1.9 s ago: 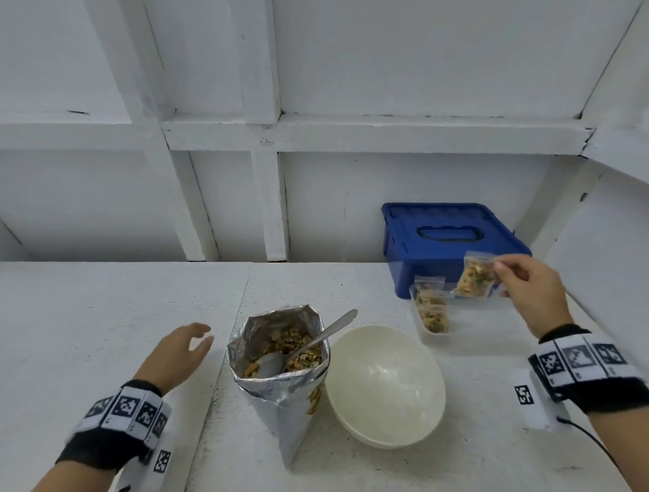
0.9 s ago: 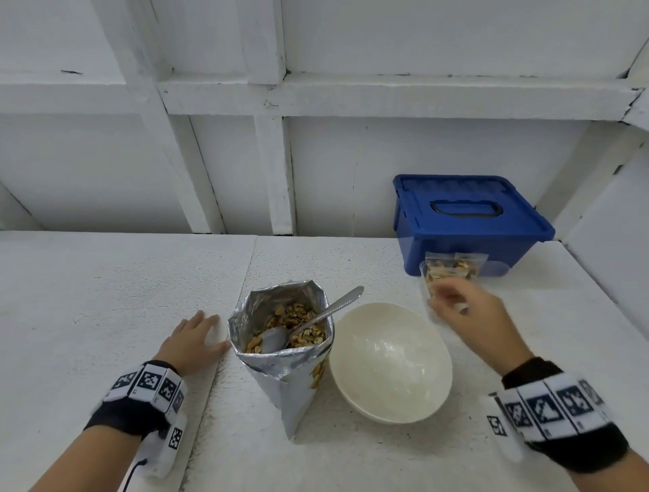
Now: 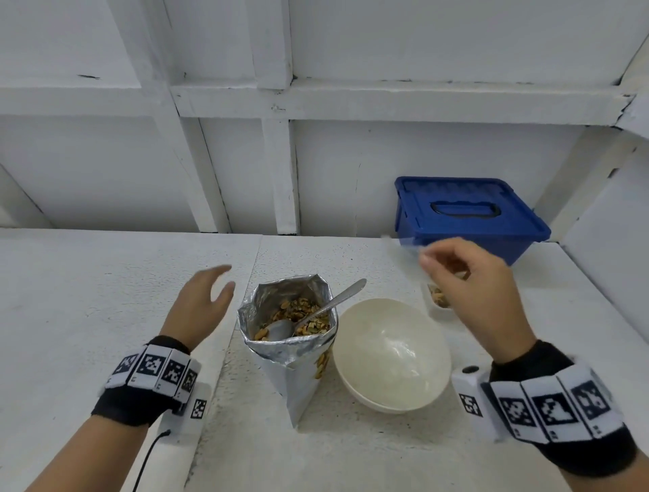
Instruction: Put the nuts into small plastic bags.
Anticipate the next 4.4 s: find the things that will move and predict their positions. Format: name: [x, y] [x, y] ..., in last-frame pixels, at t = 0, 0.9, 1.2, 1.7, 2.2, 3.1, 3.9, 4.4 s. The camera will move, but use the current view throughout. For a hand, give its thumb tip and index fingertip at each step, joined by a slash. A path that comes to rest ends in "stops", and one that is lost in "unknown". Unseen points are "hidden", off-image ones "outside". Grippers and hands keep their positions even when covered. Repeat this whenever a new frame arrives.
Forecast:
metal spoon: [315, 312] hidden hidden hidden [322, 309] [318, 306] [343, 268] [336, 242]
small clear zip bag: [406, 250] [294, 289] [289, 291] [275, 294] [226, 306] [238, 301] [260, 299] [242, 292]
left hand: [233, 283]/[230, 264] [323, 320]/[303, 259] [324, 337]/[309, 256] [308, 323]/[297, 270] [251, 319]/[252, 289] [263, 320]/[262, 288] [285, 321]/[277, 280] [270, 304]/[259, 272]
right hand: [422, 259]/[418, 254] [307, 283]/[311, 273] [298, 289]/[310, 272] [298, 297]/[287, 293] [335, 279]/[353, 256] [326, 276]/[320, 294] [381, 230]/[369, 244] [363, 196]/[353, 212]

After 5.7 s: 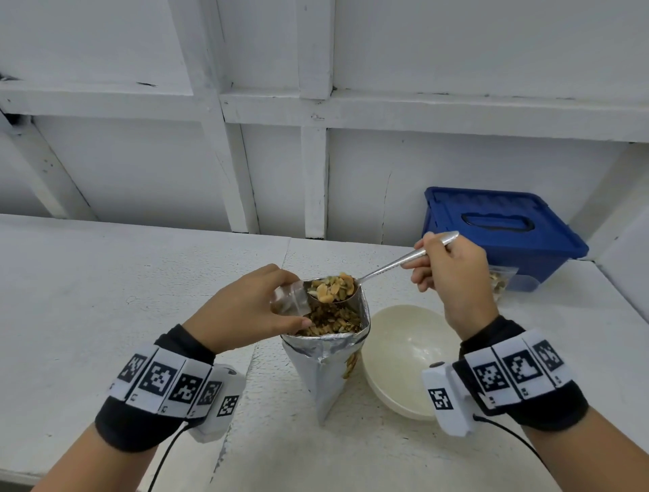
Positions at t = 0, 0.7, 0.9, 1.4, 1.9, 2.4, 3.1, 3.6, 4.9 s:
metal spoon: [383, 270] [377, 240] [346, 282] [350, 298] [378, 288] [371, 265] [387, 232] [361, 313] [361, 313]
small clear zip bag: [290, 299] [274, 290] [277, 296] [284, 293] [287, 298] [315, 295] [274, 288] [287, 272] [510, 220]
left hand: [313, 323]/[308, 285] [313, 297]/[298, 273] [303, 305]/[299, 280] [309, 306]/[300, 280] [317, 319]/[301, 278] [335, 318]/[320, 277] [297, 284]/[291, 260] [308, 250]/[301, 241] [260, 277]/[258, 273]
right hand: [430, 233]/[417, 247] [406, 197]/[396, 215] [356, 264]/[347, 266] [355, 273]/[349, 290] [414, 254]/[402, 266] [403, 226]/[393, 241] [421, 189]/[409, 202] [363, 267]/[372, 264] [531, 209]/[521, 209]

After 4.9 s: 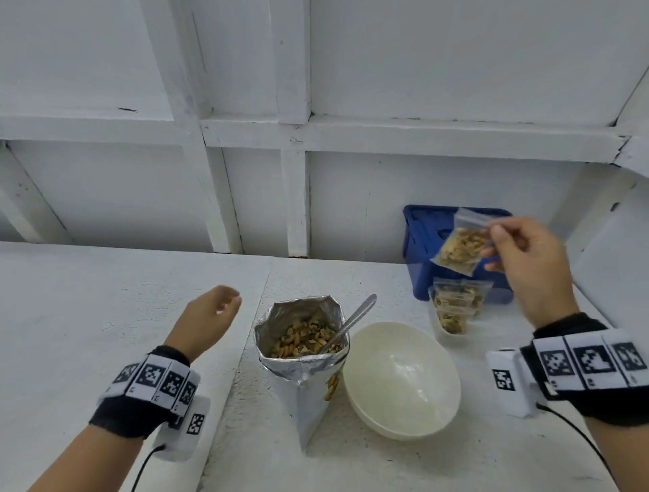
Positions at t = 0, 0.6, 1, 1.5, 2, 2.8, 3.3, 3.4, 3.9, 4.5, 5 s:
metal spoon: [341, 331] [341, 331] [341, 331] [341, 331] [341, 331] [341, 331] [341, 331] [341, 331] [341, 331] [335, 335] [326, 314]
small clear zip bag: [463, 243] [476, 313] stops
small clear zip bag: hidden hidden hidden [389, 380] [406, 337] [313, 292] [308, 302] [307, 302] [304, 296] [249, 313] [260, 321]
left hand: [239, 299]/[237, 295] [244, 357]/[243, 341] [246, 358]/[242, 342] [246, 356]/[246, 340] [245, 337]/[242, 327] [337, 322]/[327, 257] [336, 331]/[325, 261] [340, 340]/[326, 259] [328, 330]/[314, 265] [267, 326]/[267, 293] [281, 339]/[280, 305]
right hand: [496, 227]/[486, 227] [494, 303]/[485, 300] [439, 317]/[436, 302] [383, 387]/[395, 398] [412, 328]/[412, 336] [314, 284]/[324, 292] [317, 292]/[314, 296] [312, 293]/[316, 296] [316, 287]/[318, 282] [339, 309]/[342, 313] [312, 312]/[316, 323]

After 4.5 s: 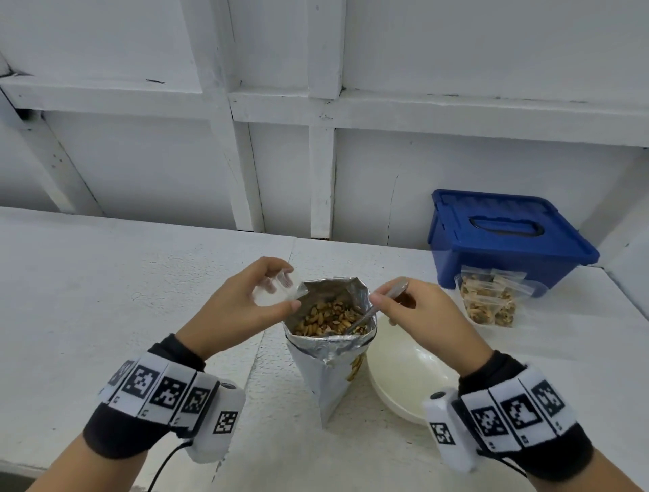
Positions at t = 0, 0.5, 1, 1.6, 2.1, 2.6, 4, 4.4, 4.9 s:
metal spoon: [365, 317] [357, 295] [363, 304] [381, 275] [341, 254] [362, 280] [381, 265] [369, 236] [341, 304]
small clear zip bag: [280, 289] [290, 298] [286, 296] [303, 296] [313, 290] [282, 291] [311, 293] [295, 289] [287, 293]
left hand: [299, 303]/[297, 270] [311, 317]/[309, 284] [309, 314]/[302, 275] [326, 316]/[322, 273] [338, 308]/[321, 264] [305, 297]/[298, 274] [338, 316]/[329, 269] [324, 296]/[308, 268] [307, 298]/[300, 277]
right hand: [369, 291]/[371, 295] [343, 293]/[345, 304] [393, 270]/[380, 287] [420, 242]/[404, 257] [351, 216]/[350, 234] [374, 255]/[363, 260] [418, 225]/[402, 243] [391, 197]/[377, 212] [334, 302]/[332, 308]

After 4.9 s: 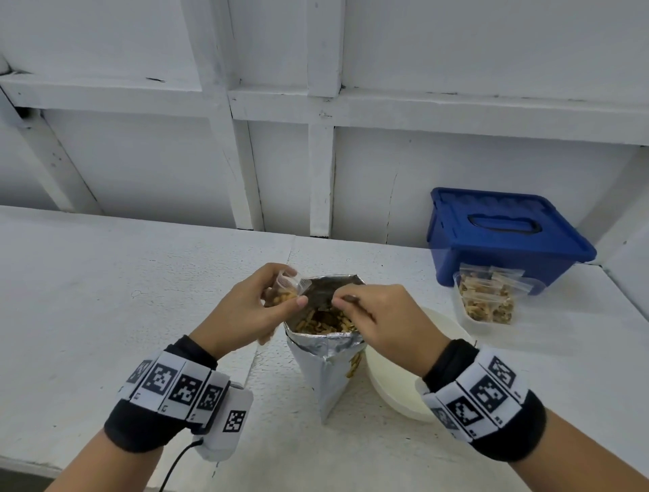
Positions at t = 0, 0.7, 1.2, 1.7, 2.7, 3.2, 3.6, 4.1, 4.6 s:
metal spoon: [340, 301] [374, 293] [379, 262] [376, 216] [363, 316] stops
small clear zip bag: [286, 290] [290, 291] [309, 290] [286, 287] [338, 255] [382, 258] [543, 272] [510, 307] [509, 308]
left hand: [306, 295]/[299, 274] [318, 305]/[308, 271] [333, 312]/[324, 269] [316, 288]/[305, 264] [341, 249]/[336, 227] [327, 240]/[335, 234] [267, 304]/[268, 301] [267, 329]/[268, 315] [266, 333]/[265, 314]
right hand: [333, 299]/[331, 305] [405, 257]/[392, 274] [414, 224]/[400, 242] [405, 176]/[390, 183] [342, 275]/[341, 259] [399, 239]/[390, 237] [561, 268]/[552, 265] [527, 308]/[529, 299] [407, 392]/[402, 352]

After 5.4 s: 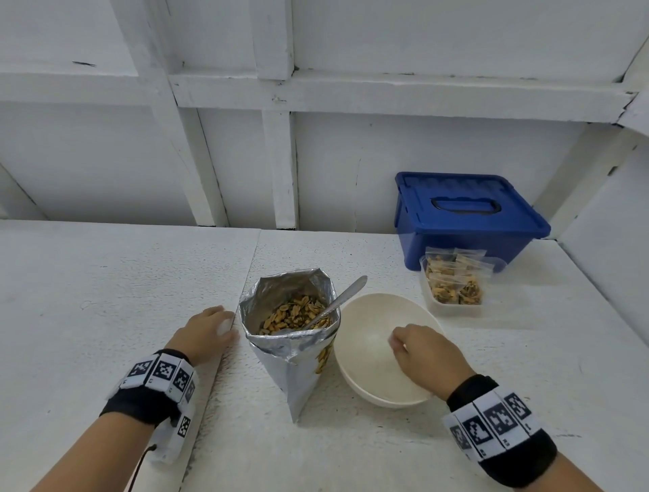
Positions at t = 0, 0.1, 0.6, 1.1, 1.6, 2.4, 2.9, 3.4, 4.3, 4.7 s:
metal spoon: [326, 311] [326, 311] [326, 311] [326, 311] [322, 306] [316, 296] [310, 300] [333, 298] [319, 260] [340, 227]
small clear zip bag: [385, 343] [397, 322] [303, 245] [275, 258] [288, 289] [247, 296] [249, 293] [242, 290] [275, 294] [237, 284]
left hand: [236, 329]/[235, 313] [232, 319]/[232, 306] [300, 267]/[299, 207] [307, 283]/[291, 227] [321, 331]/[309, 251] [271, 318]/[268, 282] [272, 311]/[270, 280] [263, 315]/[258, 266] [306, 322]/[289, 271] [265, 296]/[257, 260]
right hand: [391, 334]/[394, 346] [405, 313]/[408, 328] [320, 270]/[305, 267] [319, 270]/[307, 263] [311, 288]/[275, 278] [338, 276]/[328, 279] [301, 303]/[296, 311] [366, 267]/[351, 277] [349, 224]/[337, 234] [376, 190]/[359, 197]

